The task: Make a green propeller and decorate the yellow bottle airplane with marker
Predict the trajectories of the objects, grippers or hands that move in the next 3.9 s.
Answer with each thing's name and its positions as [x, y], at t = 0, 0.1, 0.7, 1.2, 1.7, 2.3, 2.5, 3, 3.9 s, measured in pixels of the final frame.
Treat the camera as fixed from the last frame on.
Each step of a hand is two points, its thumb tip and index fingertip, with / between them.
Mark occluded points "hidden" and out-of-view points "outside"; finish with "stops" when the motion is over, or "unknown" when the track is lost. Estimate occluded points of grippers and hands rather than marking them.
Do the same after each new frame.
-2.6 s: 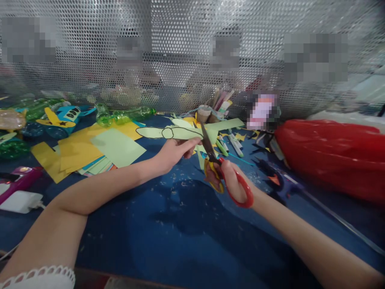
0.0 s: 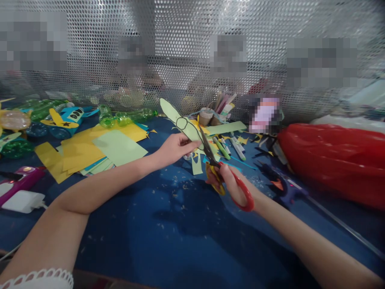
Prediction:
light green paper propeller: [182, 124] [182, 124] [182, 125] [182, 124] [186, 127] [189, 128] stops
left hand: [207, 143]/[198, 149] [207, 143]/[197, 149] [199, 134]/[188, 147] [195, 134]/[186, 145] [202, 138]/[190, 149] [205, 139]/[192, 150] [205, 143]/[193, 152] [207, 143]/[193, 154] [202, 137]/[191, 150]

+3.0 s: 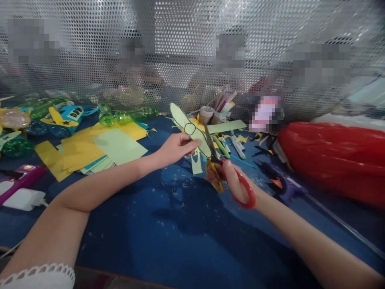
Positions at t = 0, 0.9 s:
left hand: [207, 141]/[193, 152] [202, 135]/[191, 148]

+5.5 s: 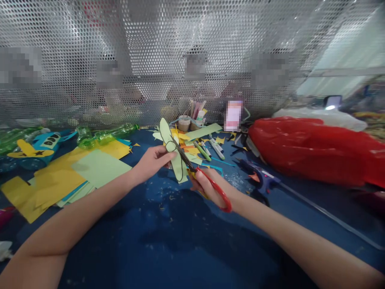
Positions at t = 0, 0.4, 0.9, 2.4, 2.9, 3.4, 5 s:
light green paper propeller: [171, 147] [171, 149] [172, 149] [171, 149] [173, 149] [178, 154] [176, 155]
left hand: [177, 154]/[172, 162] [175, 152]/[169, 163] [177, 153]/[171, 163] [176, 154]/[174, 160] [176, 151]/[169, 163] [182, 157]/[173, 172] [179, 156]/[172, 170]

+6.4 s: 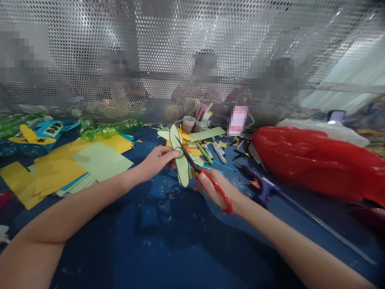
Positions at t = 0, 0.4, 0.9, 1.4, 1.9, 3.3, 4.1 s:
light green paper propeller: [179, 153] [179, 153] [180, 153] [181, 152] [180, 155] [188, 158] [184, 184]
red and yellow scissors: [197, 169] [197, 169] [199, 170] [200, 169] [206, 157] [211, 165] [211, 165]
yellow bottle airplane: [182, 138] [182, 138] [182, 138] [182, 138] [182, 138] [173, 141] [172, 140]
left hand: [181, 152]/[176, 164] [182, 152]/[177, 165] [184, 153]/[176, 167] [185, 151]/[175, 168] [184, 154]/[175, 169] [176, 166]/[177, 154] [168, 158]/[173, 151]
right hand: [196, 171]/[203, 186] [196, 173]/[202, 186] [195, 171]/[204, 185] [195, 171]/[202, 187] [199, 160]/[208, 169] [195, 164]/[196, 167] [191, 178]/[189, 179]

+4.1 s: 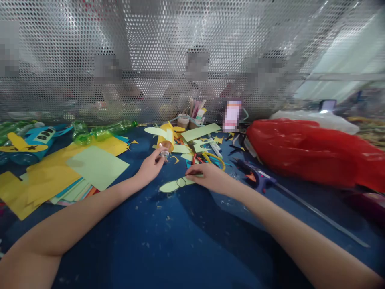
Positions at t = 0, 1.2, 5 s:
light green paper propeller: [181, 182] [181, 182] [172, 164]
left hand: [164, 157]/[169, 150] [185, 188]/[180, 184] [172, 163]/[176, 158]

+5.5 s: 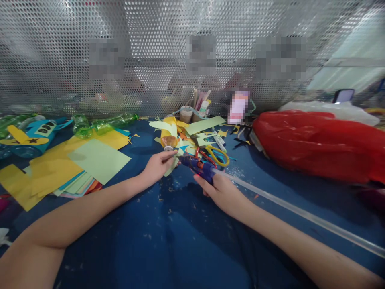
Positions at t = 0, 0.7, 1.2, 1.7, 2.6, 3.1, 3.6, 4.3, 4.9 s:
light green paper propeller: [175, 157] [177, 155] [180, 171] stops
dark blue glue gun: [202, 167] [213, 158] [229, 151] [216, 161] [194, 190] [195, 189] [195, 190] [196, 187] [198, 187]
left hand: [174, 158]/[179, 152] [174, 157]/[177, 150] [173, 154]/[176, 157] [172, 151]/[177, 143] stops
right hand: [193, 174]/[198, 183] [206, 162]/[206, 178] [220, 152]/[214, 159] [204, 166]/[205, 174] [190, 189]/[192, 188] [190, 189]/[193, 188] [191, 190]/[193, 189] [194, 186]/[193, 184] [195, 186]/[196, 186]

